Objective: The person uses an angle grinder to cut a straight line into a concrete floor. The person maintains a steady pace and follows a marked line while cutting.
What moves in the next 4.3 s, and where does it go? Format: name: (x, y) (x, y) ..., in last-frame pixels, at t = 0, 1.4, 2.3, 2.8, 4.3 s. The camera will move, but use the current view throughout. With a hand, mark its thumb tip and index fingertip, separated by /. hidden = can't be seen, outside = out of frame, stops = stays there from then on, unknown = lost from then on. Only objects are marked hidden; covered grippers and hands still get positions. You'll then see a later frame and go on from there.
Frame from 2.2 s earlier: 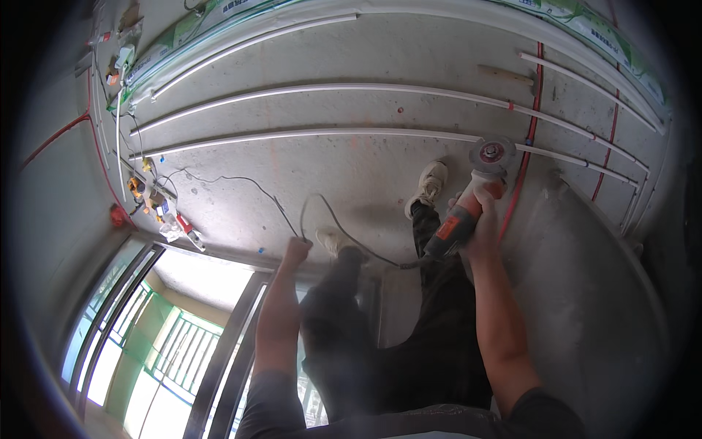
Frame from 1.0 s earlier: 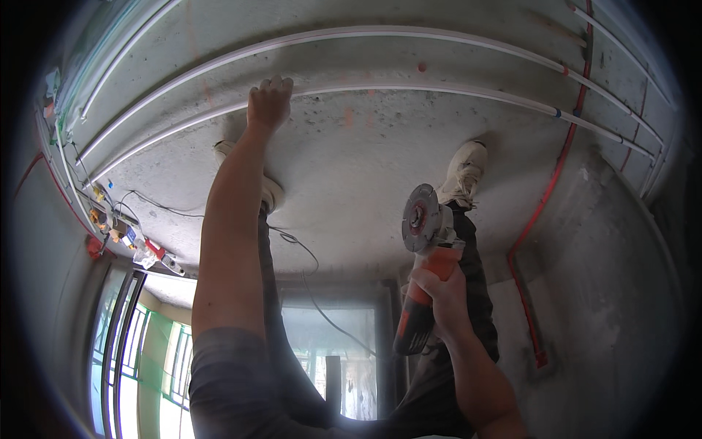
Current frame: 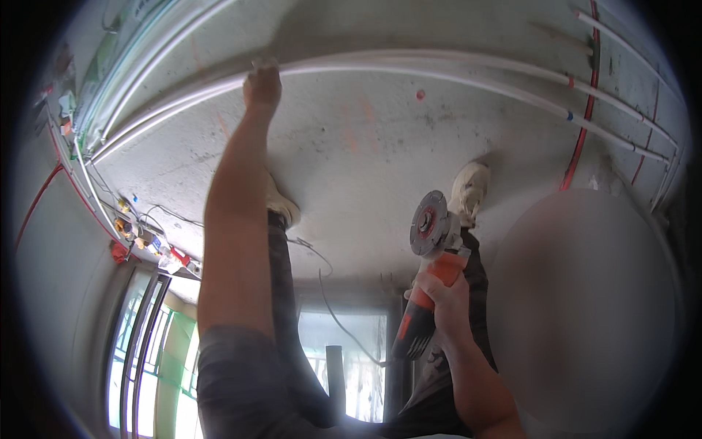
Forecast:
orange and black angle grinder: (435, 279) (398, 198) (402, 194) (402, 195) (406, 169)
long white pipe with blue tape: (356, 68) (330, 63) stops
left hand: (268, 72)/(269, 64) (403, 263)/(411, 247) (417, 243)/(410, 232) (418, 242)/(411, 230) (427, 219)/(414, 213)
right hand: (419, 279)/(422, 269) (384, 179)/(393, 191) (392, 175)/(404, 192) (394, 176)/(407, 191) (401, 147)/(408, 165)

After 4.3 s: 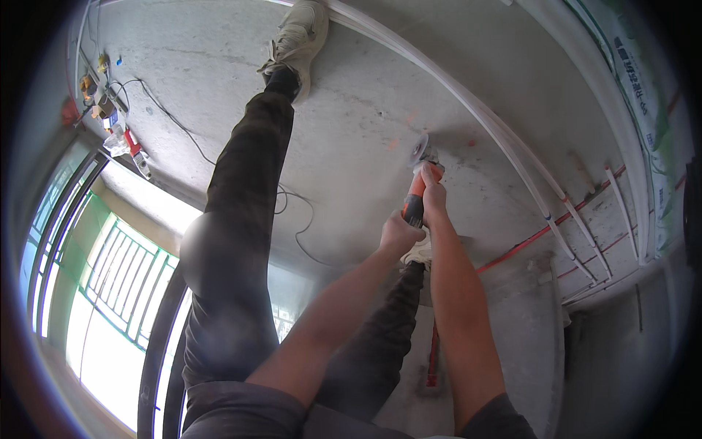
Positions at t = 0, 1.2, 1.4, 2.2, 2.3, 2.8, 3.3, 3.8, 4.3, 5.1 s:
right hand: (426, 165)/(417, 178) (431, 156)/(422, 170) (430, 154)/(422, 168) (418, 173)/(414, 183) (419, 172)/(414, 182) (420, 170)/(416, 183) (431, 153)/(423, 167) stops

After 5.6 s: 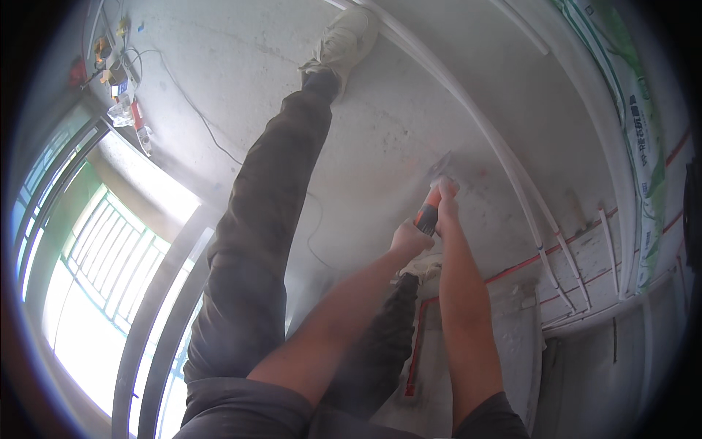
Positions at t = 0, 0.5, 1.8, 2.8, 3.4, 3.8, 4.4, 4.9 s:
orange and black angle grinder: (433, 198) (426, 206) (400, 203) (415, 198) (425, 193) (426, 189) stops
left hand: (429, 244)/(418, 231) (422, 253)/(413, 241) (393, 249)/(380, 228) (407, 243)/(394, 226) (415, 237)/(404, 222) (417, 232)/(405, 218) (419, 231)/(407, 215) (422, 229)/(409, 210)
right hand: (443, 179)/(436, 191) (437, 192)/(428, 202) (405, 186)/(401, 201) (424, 181)/(413, 190) (434, 174)/(425, 185) (436, 170)/(426, 181) stops

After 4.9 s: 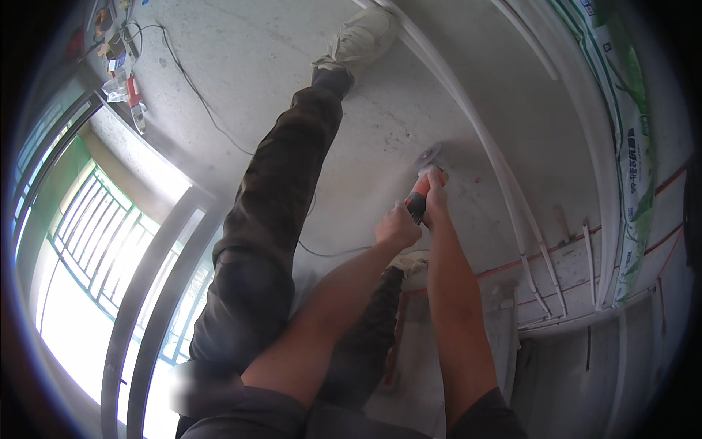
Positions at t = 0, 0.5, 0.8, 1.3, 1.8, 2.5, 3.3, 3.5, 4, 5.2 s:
orange and black angle grinder: (422, 185) (423, 185) (419, 186) (409, 195) (402, 199) (406, 198) (411, 188) (418, 187) (413, 189) (419, 185)
left hand: (413, 228)/(401, 209) (415, 226)/(403, 208) (409, 230)/(398, 213) (397, 238)/(388, 221) (391, 240)/(382, 225) (396, 240)/(385, 223) (399, 231)/(389, 216) (405, 229)/(396, 214) (401, 233)/(391, 217) (407, 231)/(396, 212)
right hand: (433, 167)/(422, 176) (433, 168)/(423, 176) (431, 170)/(424, 174) (420, 178)/(411, 185) (414, 183)/(406, 187) (418, 182)/(410, 187) (424, 170)/(415, 176) (430, 169)/(420, 179) (425, 171)/(416, 181) (432, 168)/(420, 178)

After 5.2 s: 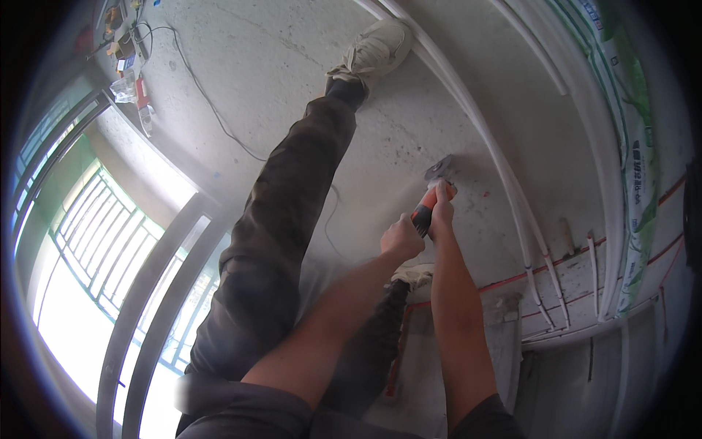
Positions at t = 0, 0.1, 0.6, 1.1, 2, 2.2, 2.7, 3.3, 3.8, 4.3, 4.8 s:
orange and black angle grinder: (430, 198) (429, 200) (413, 218) (436, 218) (436, 213) (427, 218) (447, 234) (554, 243) (476, 245) (352, 232) (285, 201)
black power cord: (336, 195) (336, 195) (336, 195) (336, 195) (336, 195) (336, 195) (336, 195) (336, 195) (291, 183) (274, 197) (231, 241)
left hand: (418, 243)/(407, 224) (416, 245)/(406, 226) (398, 259)/(390, 241) (420, 260)/(411, 245) (421, 253)/(413, 238) (413, 258)/(405, 245) (427, 280)/(415, 260) (463, 335)/(490, 266) (367, 328)/(370, 286) (252, 275)/(253, 272) (217, 257)/(217, 251)
right hand: (443, 181)/(430, 191) (441, 183)/(429, 192) (427, 200)/(417, 206) (449, 202)/(436, 208) (448, 196)/(435, 204) (439, 202)/(428, 211) (460, 220)/(449, 222) (592, 212)/(556, 195) (541, 229)/(502, 198) (394, 228)/(371, 205) (295, 194)/(296, 188)

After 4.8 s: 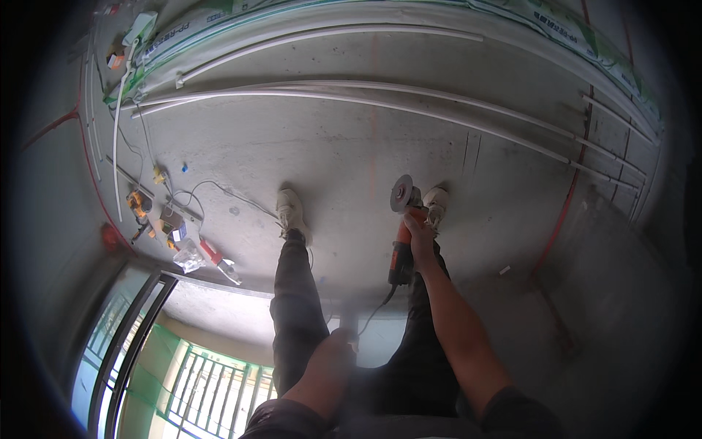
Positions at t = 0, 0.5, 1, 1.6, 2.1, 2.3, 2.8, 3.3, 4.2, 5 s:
orange and black angle grinder: (406, 230) (386, 239) (384, 228) (381, 228) (382, 226) (382, 225) (382, 222) (386, 221) (386, 213) (388, 204)
black power cord: (373, 315) (335, 256) stops
left hand: (368, 336)/(363, 334) (380, 273)/(377, 261) (397, 258)/(387, 256) (392, 258)/(383, 254) (391, 254)/(381, 255) (392, 256)/(381, 254) (392, 255)/(381, 251) (394, 252)/(383, 248) (398, 247)/(384, 241) (399, 239)/(385, 234)
right hand: (410, 218)/(406, 219) (385, 224)/(388, 230) (378, 216)/(386, 229) (376, 216)/(384, 228) (375, 215)/(386, 228) (376, 213)/(387, 226) (375, 211)/(386, 223) (380, 209)/(390, 220) (385, 199)/(386, 209) (387, 191)/(389, 201)

